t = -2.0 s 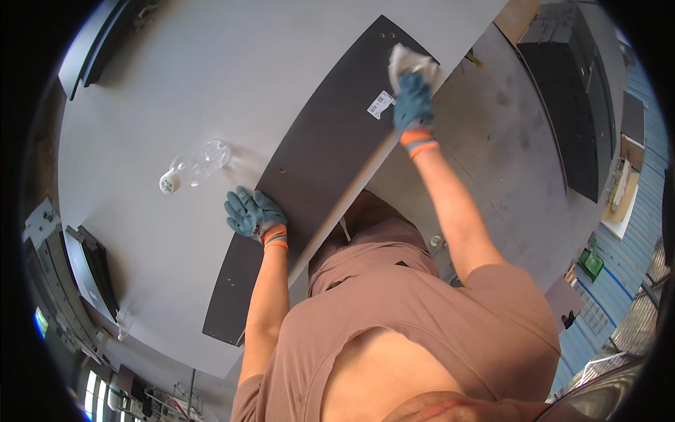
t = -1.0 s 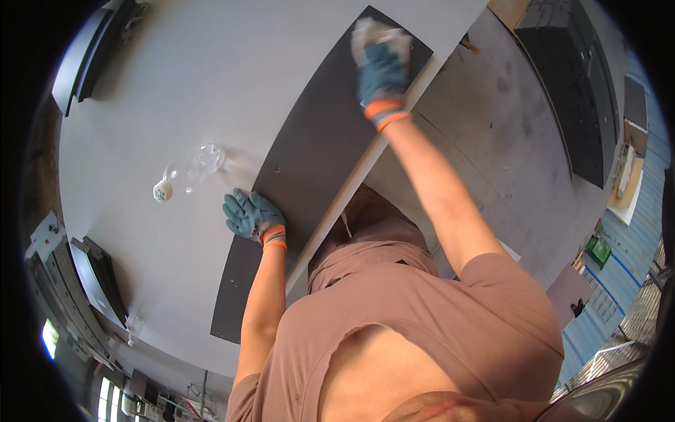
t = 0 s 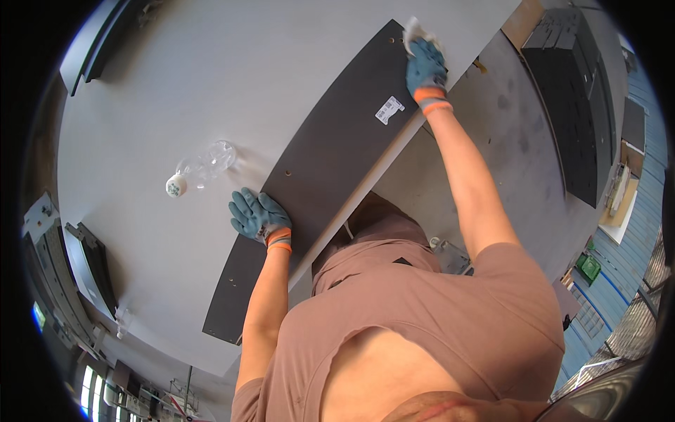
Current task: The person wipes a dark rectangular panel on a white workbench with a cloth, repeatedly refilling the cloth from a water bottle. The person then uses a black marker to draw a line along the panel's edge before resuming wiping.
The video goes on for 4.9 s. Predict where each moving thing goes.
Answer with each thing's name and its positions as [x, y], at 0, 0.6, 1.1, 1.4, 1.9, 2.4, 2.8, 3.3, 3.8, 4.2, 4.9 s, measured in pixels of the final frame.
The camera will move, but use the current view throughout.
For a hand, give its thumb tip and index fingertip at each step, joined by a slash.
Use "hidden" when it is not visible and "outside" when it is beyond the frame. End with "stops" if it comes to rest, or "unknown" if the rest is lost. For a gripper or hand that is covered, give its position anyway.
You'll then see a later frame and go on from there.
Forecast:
white cloth: [421, 39] [433, 56] [410, 96] [439, 62] [329, 186] [385, 50] [310, 136] [300, 173] [300, 173] [300, 173] [292, 169]
right hand: [411, 56]/[411, 43] [433, 78]/[428, 63] [403, 123]/[402, 109] [427, 87]/[428, 73] [338, 209]/[325, 201] [378, 71]/[378, 50] [303, 171]/[300, 144] [379, 64]/[384, 63] [366, 63]/[377, 60] [367, 64]/[379, 59] [296, 195]/[287, 174]

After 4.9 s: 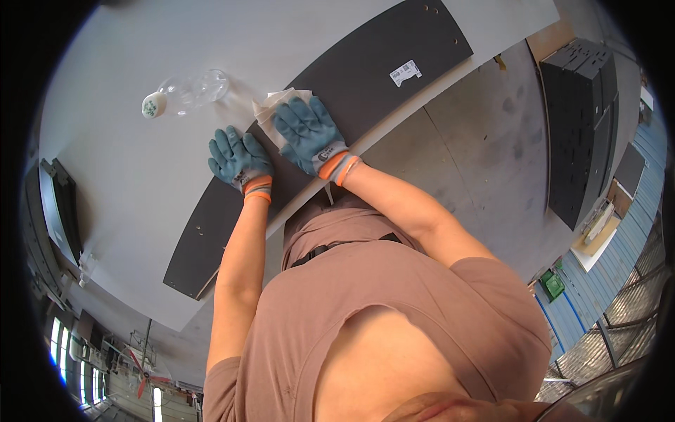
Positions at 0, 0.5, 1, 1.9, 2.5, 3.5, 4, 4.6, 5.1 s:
white cloth: [285, 116] [431, 18] [326, 58] [343, 35] [306, 68] [287, 91] [250, 151] [277, 125] [277, 125]
left hand: [247, 136]/[231, 129] [248, 136]/[233, 129] [244, 140]/[230, 134] [194, 241]/[180, 248] [201, 242]/[188, 247] [200, 240]/[187, 244] stops
right hand: [285, 143]/[280, 119] [420, 18]/[435, 0] [307, 88]/[319, 48] [316, 67]/[334, 32] [300, 103]/[303, 68] [273, 116]/[282, 79] [259, 174]/[242, 151] [244, 174]/[253, 164] [247, 177]/[254, 160]

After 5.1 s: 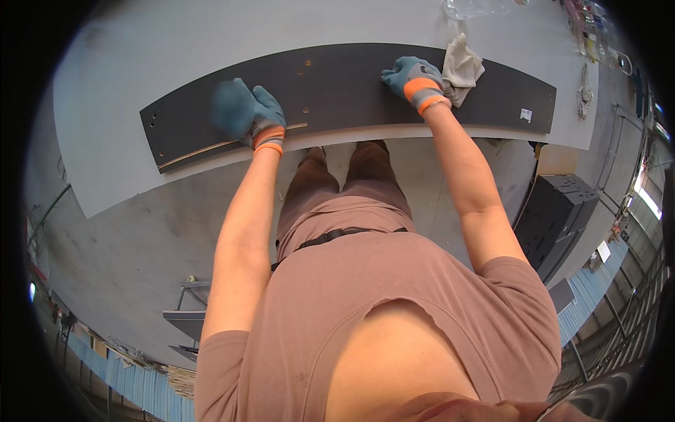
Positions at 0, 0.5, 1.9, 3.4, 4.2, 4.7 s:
white cloth: [462, 69] [462, 69] [474, 77] [504, 96] [357, 74] [361, 67]
left hand: [260, 88]/[240, 79] [258, 88]/[238, 81] [256, 89]/[236, 79] [246, 89]/[229, 80] [247, 92]/[228, 84] [254, 89]/[234, 80]
right hand: [387, 75]/[397, 72] [383, 83]/[395, 78] [446, 81]/[475, 73] [480, 100]/[506, 95] [332, 106]/[340, 64] [333, 97]/[354, 63]

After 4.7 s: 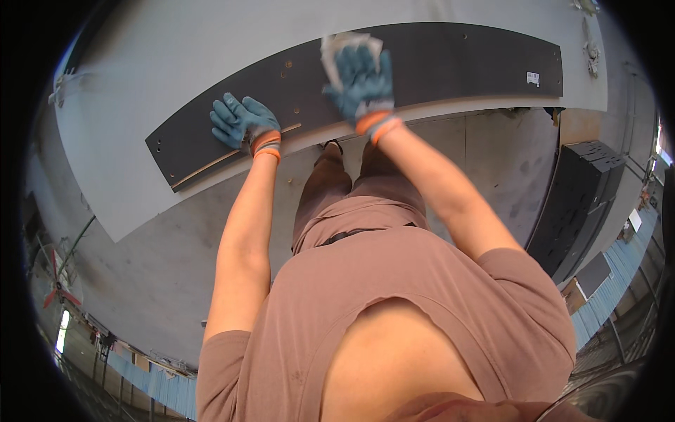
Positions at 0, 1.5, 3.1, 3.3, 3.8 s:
white cloth: [348, 57] [353, 41] [340, 53] [353, 61] [426, 49]
left hand: [248, 98]/[227, 94] [251, 97]/[232, 92] [321, 64]/[314, 54] [344, 60]/[345, 53] [385, 55]/[377, 64]
right hand: [327, 92]/[339, 54] [324, 65]/[338, 29] [360, 24]/[338, 44] [369, 47]/[356, 57] [437, 57]/[426, 41]

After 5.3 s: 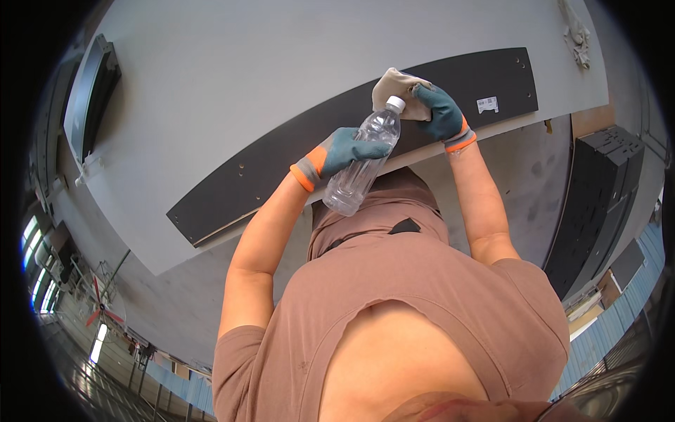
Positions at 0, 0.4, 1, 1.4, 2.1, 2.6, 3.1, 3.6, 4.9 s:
white cloth: [401, 93] [398, 97] [424, 73] [359, 76] [316, 103] [370, 100] [198, 189] [181, 204] [182, 213]
clear plastic bottle with white cap: [364, 156] [366, 159] [341, 118] [260, 68] [262, 82] stops
left hand: [388, 149]/[380, 154] [384, 148]/[380, 158] [356, 125]/[339, 103] [280, 61]/[247, 57] [279, 105]/[239, 105] [241, 208]/[222, 214] [245, 205]/[224, 211] stops
right hand: [420, 87]/[397, 79] [413, 91]/[392, 83] [431, 74]/[421, 59] [344, 92]/[343, 70] [327, 123]/[309, 107] [380, 113]/[360, 102] [210, 196]/[195, 200] [190, 205]/[179, 211] [192, 218]/[183, 221]

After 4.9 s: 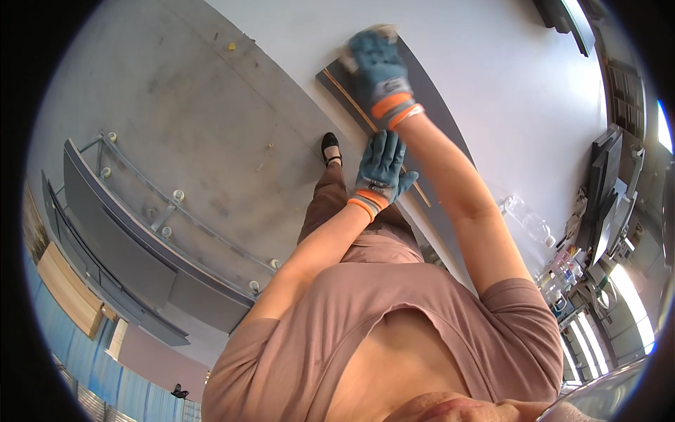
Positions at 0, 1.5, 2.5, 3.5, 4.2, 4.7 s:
white cloth: [369, 46] [390, 86] [401, 74] [354, 67] [440, 212] [420, 133]
left hand: [414, 176]/[403, 141] [415, 174]/[406, 140] [414, 175]/[403, 140] [330, 85]/[328, 70] [358, 81]/[351, 44] [350, 75]/[344, 41]
right hand: [359, 63]/[349, 41] [400, 110]/[383, 87] [400, 92]/[391, 72] [346, 101]/[332, 78] [434, 231]/[430, 217] [419, 159]/[410, 138]

